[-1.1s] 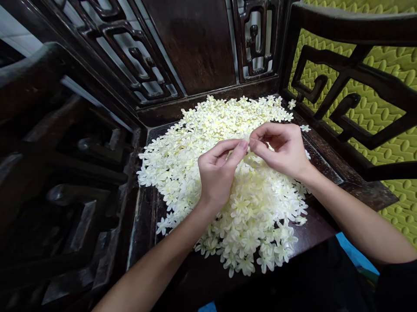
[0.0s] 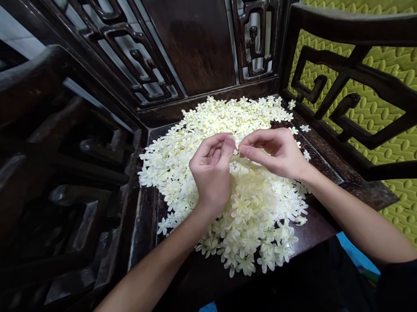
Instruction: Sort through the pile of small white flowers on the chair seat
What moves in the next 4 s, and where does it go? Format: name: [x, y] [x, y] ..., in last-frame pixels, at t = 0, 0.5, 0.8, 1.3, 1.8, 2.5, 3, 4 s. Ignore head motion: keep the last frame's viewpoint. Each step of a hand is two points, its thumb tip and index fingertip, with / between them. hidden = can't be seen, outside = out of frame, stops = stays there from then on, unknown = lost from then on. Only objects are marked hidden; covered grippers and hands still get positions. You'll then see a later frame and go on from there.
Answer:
small white jasmine flower: [237, 147] [239, 147] [239, 146] [234, 157] [236, 149] stops
right hand: [241, 155]/[239, 154] [240, 155]/[240, 153] [241, 152]/[240, 151] [249, 161]/[247, 164] [241, 157]/[239, 155] stops

